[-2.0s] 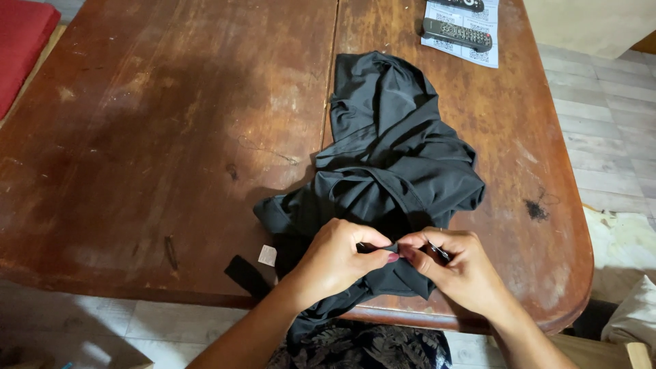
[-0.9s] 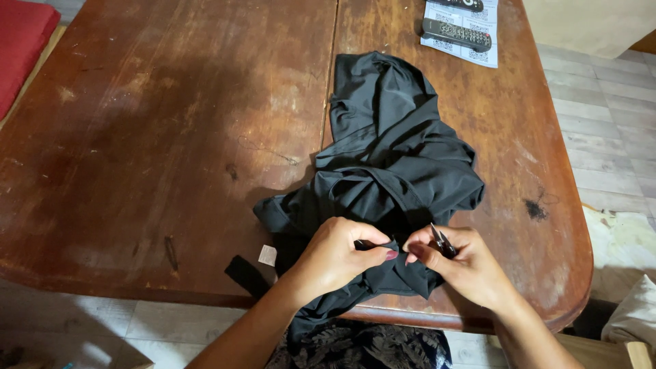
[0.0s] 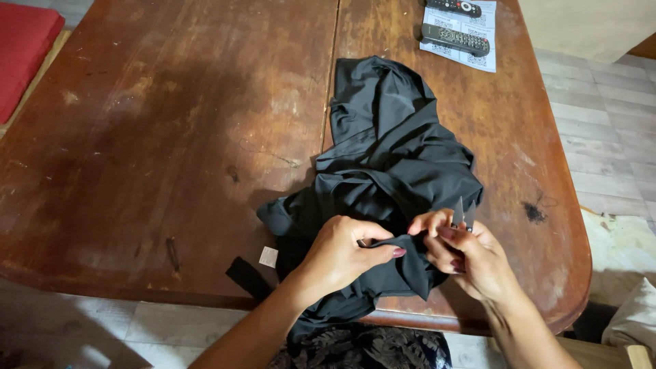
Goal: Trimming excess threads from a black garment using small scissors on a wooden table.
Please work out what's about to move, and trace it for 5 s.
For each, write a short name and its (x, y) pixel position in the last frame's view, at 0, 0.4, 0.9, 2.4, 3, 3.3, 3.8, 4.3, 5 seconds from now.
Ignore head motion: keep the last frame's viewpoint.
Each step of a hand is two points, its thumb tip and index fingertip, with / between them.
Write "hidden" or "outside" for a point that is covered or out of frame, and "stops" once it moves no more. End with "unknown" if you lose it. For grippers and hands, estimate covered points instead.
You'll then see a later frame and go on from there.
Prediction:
small thread scissors: (462, 222) (464, 223) (443, 242) (506, 205) (534, 115) (435, 230) (454, 237) (417, 307) (455, 228)
left hand: (395, 255)/(399, 245) (397, 250)/(395, 249) (398, 250)/(392, 249) (288, 228)/(283, 218) (388, 281)/(402, 265) (383, 251)/(396, 232) (372, 258)/(377, 244) (378, 222)/(394, 207) (382, 249)/(388, 235)
right hand: (441, 231)/(431, 233) (429, 241)/(422, 225) (409, 235)/(407, 234) (473, 215)/(473, 208) (502, 116)/(507, 96) (410, 241)/(393, 212) (420, 252)/(427, 248) (402, 301)/(402, 280) (434, 246)/(432, 221)

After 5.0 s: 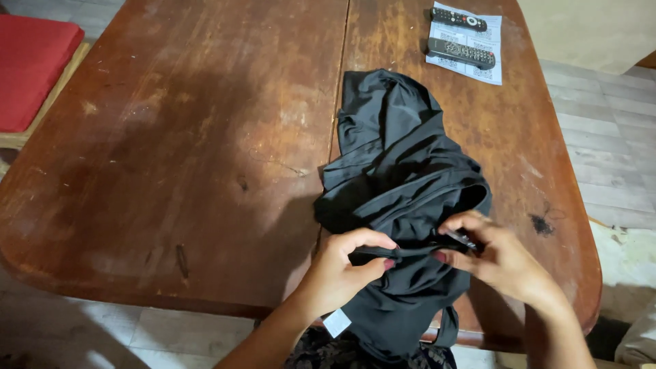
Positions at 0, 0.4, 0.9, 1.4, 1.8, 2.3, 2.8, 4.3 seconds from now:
small thread scissors: (462, 241) (447, 252) (443, 263) (446, 265) (448, 264) (449, 263) (452, 266) (463, 261)
left hand: (389, 262)/(394, 247) (381, 260)/(384, 246) (386, 264)/(389, 260) (389, 266)/(389, 268) (391, 267)/(396, 265) (388, 263)/(395, 263) (392, 267)/(397, 258) (411, 260)/(412, 259)
right hand: (441, 259)/(439, 234) (412, 258)/(402, 247) (406, 266)/(398, 263) (409, 268)/(401, 266) (410, 267)/(404, 264) (411, 266)/(407, 263) (413, 268)/(409, 266) (431, 261)/(429, 261)

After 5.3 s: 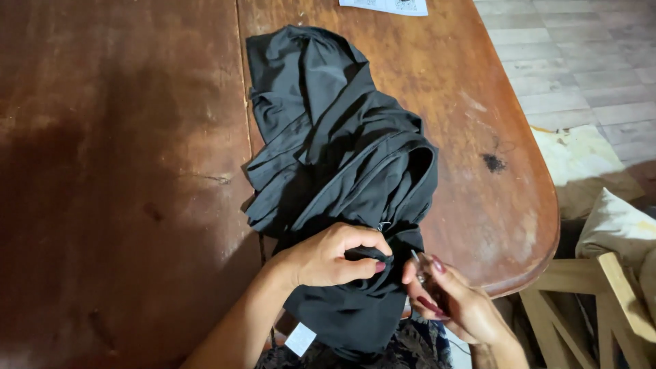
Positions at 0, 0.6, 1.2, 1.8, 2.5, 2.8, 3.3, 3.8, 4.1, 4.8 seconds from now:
small thread scissors: (426, 279) (413, 284) stops
right hand: (432, 261)/(405, 279) (412, 260)/(394, 289) (407, 259)/(390, 288) (406, 260)/(390, 288) (407, 261)/(391, 289) (406, 260)/(391, 288) (403, 258)/(392, 287) (406, 262)/(400, 292) stops

